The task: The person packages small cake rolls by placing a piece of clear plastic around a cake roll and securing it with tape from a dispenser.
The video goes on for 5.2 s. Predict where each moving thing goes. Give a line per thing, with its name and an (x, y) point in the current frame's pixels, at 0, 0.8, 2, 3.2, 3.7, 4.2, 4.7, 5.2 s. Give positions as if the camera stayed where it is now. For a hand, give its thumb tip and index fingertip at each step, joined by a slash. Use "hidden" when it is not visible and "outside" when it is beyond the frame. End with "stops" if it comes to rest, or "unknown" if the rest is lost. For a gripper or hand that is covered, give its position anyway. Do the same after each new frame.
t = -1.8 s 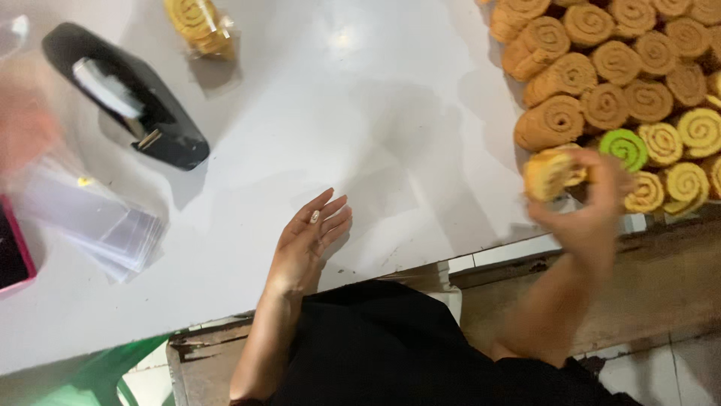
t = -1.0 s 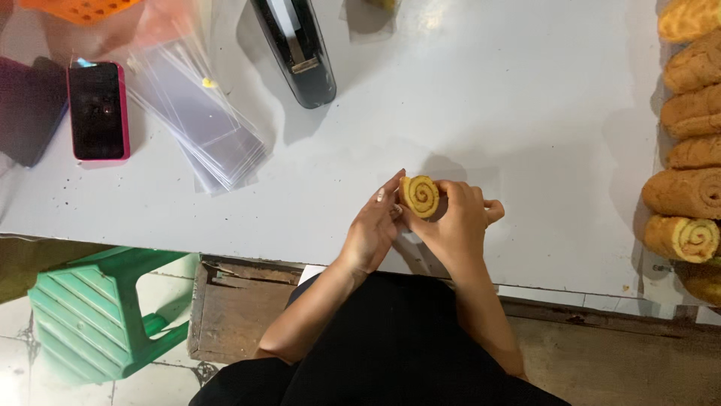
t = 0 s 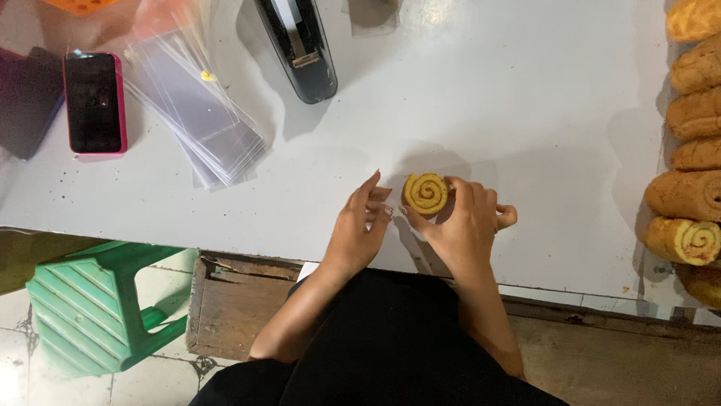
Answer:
clear plastic wrapper: (439, 194) (430, 193) (441, 193) (439, 186) (422, 194) (418, 194) (421, 192) (422, 189)
left hand: (385, 212)/(377, 176) (376, 202)/(373, 174) (394, 203)/(398, 164) (401, 217)/(416, 200) (405, 213)/(418, 201) (393, 202)/(403, 195) (400, 208)/(405, 204) (403, 208)/(408, 200)
right hand: (400, 211)/(447, 184) (398, 215)/(434, 191) (423, 207)/(441, 176) (474, 194)/(486, 193) (418, 218)/(435, 187) (408, 225)/(412, 202) (425, 198)/(446, 178) (422, 201)/(442, 178)

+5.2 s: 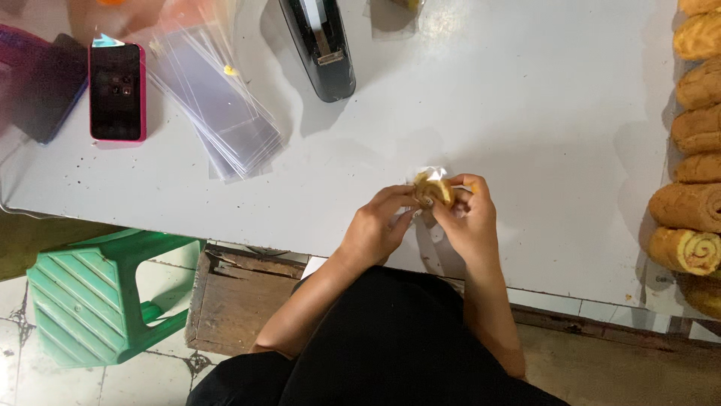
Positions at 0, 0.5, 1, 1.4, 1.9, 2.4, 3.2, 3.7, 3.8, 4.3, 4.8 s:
yellow spiral cake roll slice: (434, 193) (444, 203) (436, 214) (441, 203) (422, 215) (420, 212) (386, 214) (315, 203) (310, 200) (302, 195) (298, 199)
clear plastic wrapper: (431, 192) (444, 203) (436, 214) (444, 202) (426, 215) (424, 212) (388, 212) (318, 205) (312, 200) (305, 197) (301, 201)
left hand: (412, 209)/(417, 201) (428, 216)/(413, 186) (417, 211)/(415, 202) (430, 218)/(423, 200) (422, 215)/(419, 199) (416, 210)/(416, 198) (380, 205)/(382, 197) (304, 195)/(308, 194) (295, 190)/(306, 186) (285, 189)/(298, 183) (282, 189)/(294, 184)
right hand: (431, 204)/(450, 182) (434, 217)/(446, 200) (427, 229)/(441, 202) (432, 207)/(448, 194) (441, 206)/(452, 200) (448, 199)/(451, 199) (436, 153)/(427, 168) (338, 55)/(344, 60) (339, 57)/(345, 49) (348, 28)/(357, 38) (353, 76)/(360, 86)

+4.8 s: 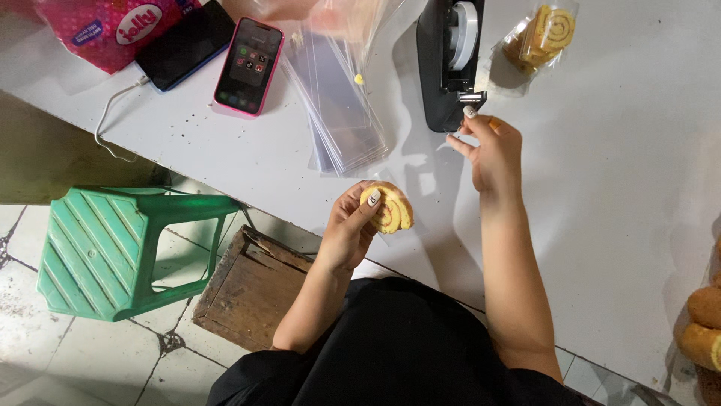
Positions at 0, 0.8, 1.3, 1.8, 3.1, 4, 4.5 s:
yellow spiral cake roll slice: (386, 208) (401, 226) (421, 237) (427, 256) (447, 289) (472, 238) (470, 235)
clear plastic wrapper: (389, 211) (403, 225) (423, 240) (430, 260) (451, 297) (473, 239) (471, 240)
piece of clear tape: (453, 140) (473, 147) (475, 238) (471, 245) hidden hidden hidden
left hand: (377, 195)/(385, 193) (395, 209)/(400, 211) (421, 227)/(422, 221) (426, 249)/(428, 239) (430, 284)/(439, 274) (456, 252)/(450, 232) (449, 240)/(445, 189)
right hand: (467, 115)/(469, 125) (478, 135)/(480, 137) (478, 254)/(481, 260) (473, 260)/(483, 264) (493, 289)/(477, 262) (472, 251)/(472, 241) (471, 247)/(475, 228)

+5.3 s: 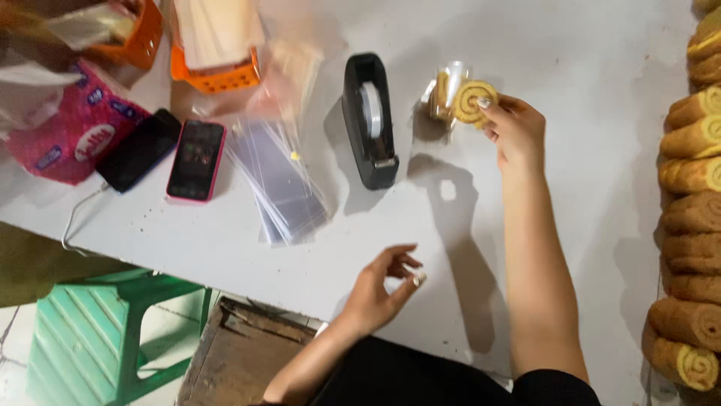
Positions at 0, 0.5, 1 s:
yellow spiral cake roll slice: (474, 103) (453, 89) (436, 103)
clear plastic wrapper: (474, 104) (454, 89) (436, 104)
left hand: (418, 282)/(414, 246) (410, 278)/(407, 250) (271, 256)/(262, 241)
right hand: (480, 98)/(491, 98) (462, 87)/(482, 73) (391, 202)/(391, 198)

